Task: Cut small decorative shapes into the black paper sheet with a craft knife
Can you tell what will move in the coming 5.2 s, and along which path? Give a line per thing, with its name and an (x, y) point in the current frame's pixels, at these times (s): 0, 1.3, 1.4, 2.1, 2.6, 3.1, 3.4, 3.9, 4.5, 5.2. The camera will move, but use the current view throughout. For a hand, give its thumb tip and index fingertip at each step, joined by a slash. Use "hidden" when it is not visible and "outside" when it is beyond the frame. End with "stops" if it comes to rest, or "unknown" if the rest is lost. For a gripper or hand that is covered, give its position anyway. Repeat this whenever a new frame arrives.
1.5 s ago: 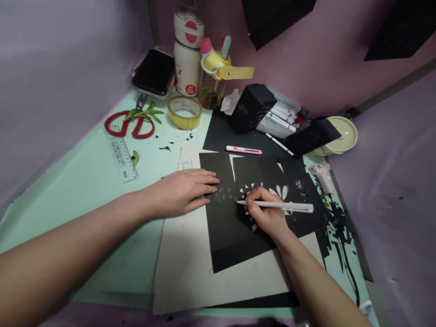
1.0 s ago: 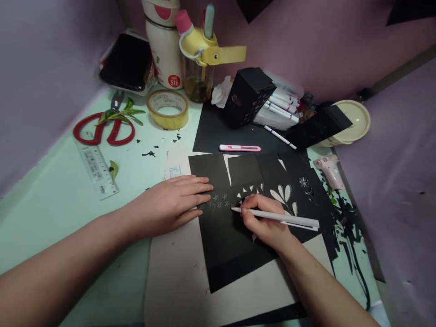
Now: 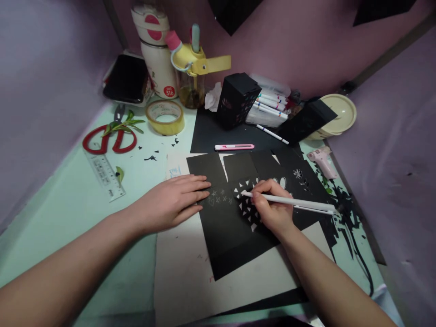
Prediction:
white pen: (288, 201) (263, 220) (263, 219) (263, 220) (263, 221) (265, 221) (265, 222) (264, 222) (285, 222) (292, 206)
left hand: (201, 206)/(210, 195) (202, 222)/(213, 210) (202, 222)/(213, 210) (202, 222)/(212, 211) (202, 220)/(213, 210) (203, 220)/(214, 210) (202, 220)/(213, 210) (202, 220)/(213, 210) (202, 219)/(213, 208) (201, 215)/(209, 208)
right hand: (253, 191)/(255, 198) (232, 206)/(238, 216) (233, 205)/(237, 215) (234, 206)/(238, 217) (233, 206)/(240, 218) (234, 208)/(242, 219) (234, 209)/(243, 220) (233, 211)/(240, 221) (250, 204)/(255, 214) (261, 190)/(261, 190)

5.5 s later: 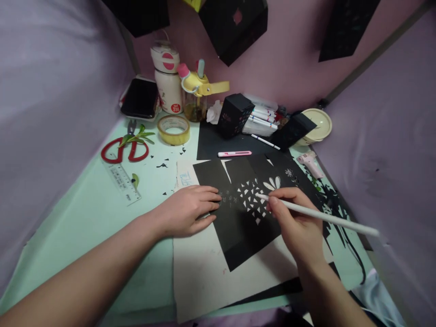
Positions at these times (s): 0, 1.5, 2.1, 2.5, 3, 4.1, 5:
white pen: (315, 213) hidden (263, 221) (265, 221) (262, 220) (276, 236) (262, 227)
left hand: (215, 216)/(222, 209) (216, 214)/(222, 209) (216, 214)/(221, 209) (216, 214)/(221, 210) (216, 214)/(222, 210) (213, 207)/(217, 206) (215, 212)/(215, 213)

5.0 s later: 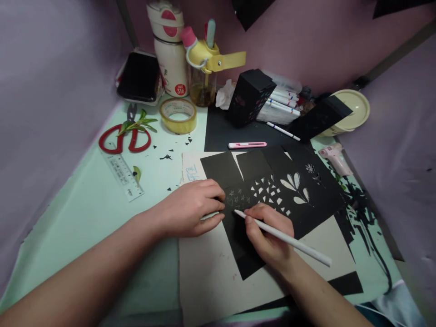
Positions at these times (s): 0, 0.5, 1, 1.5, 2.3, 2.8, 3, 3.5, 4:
white pen: (282, 236) (274, 232) (275, 231) (273, 232) (273, 231) (296, 245) (298, 245) (302, 247) (271, 212)
left hand: (224, 214)/(224, 214) (224, 213)/(223, 215) (223, 212)/(223, 214) (224, 212)/(224, 214) (223, 211)/(224, 213) (216, 198)/(218, 203) (217, 202)/(220, 207) (218, 205)/(220, 210) (218, 205)/(218, 211)
right hand: (248, 217)/(245, 221) (244, 215)/(241, 221) (244, 214)/(242, 222) (242, 218)/(241, 226) (244, 217)/(242, 225) (258, 219)/(254, 220) (260, 220)/(255, 220) (257, 221)/(256, 224) (242, 207)/(240, 213)

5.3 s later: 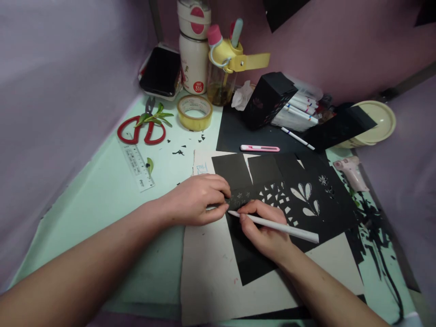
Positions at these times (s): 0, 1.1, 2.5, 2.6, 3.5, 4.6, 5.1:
white pen: (274, 225) (278, 225) (319, 216) (322, 205) (314, 200) (282, 235) (282, 236)
left hand: (229, 205)/(227, 211) (228, 205)/(226, 211) (228, 205)/(229, 210) (229, 204)/(229, 208) (233, 227)/(241, 184) (228, 215)/(238, 186) (228, 215)/(238, 187)
right hand: (243, 213)/(241, 220) (246, 210)/(244, 217) (284, 194)/(281, 197) (291, 187)/(289, 192) (291, 185)/(290, 194) (249, 223)/(246, 228) (249, 223)/(245, 229)

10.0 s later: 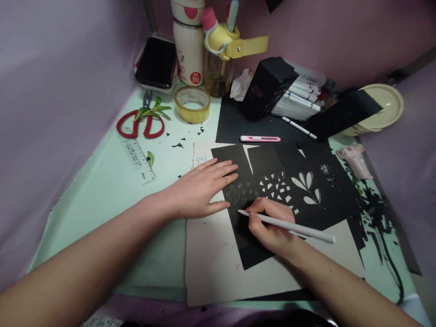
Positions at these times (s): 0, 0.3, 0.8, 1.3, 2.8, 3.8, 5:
white pen: (286, 224) (287, 223) (295, 219) (291, 222) (294, 224) (297, 223) (309, 219)
right hand: (252, 212)/(251, 221) (253, 209)/(252, 219) (261, 209)/(261, 219) (258, 210)/(257, 218) (258, 212)/(259, 222) (262, 210)/(264, 221) (273, 207)/(271, 214)

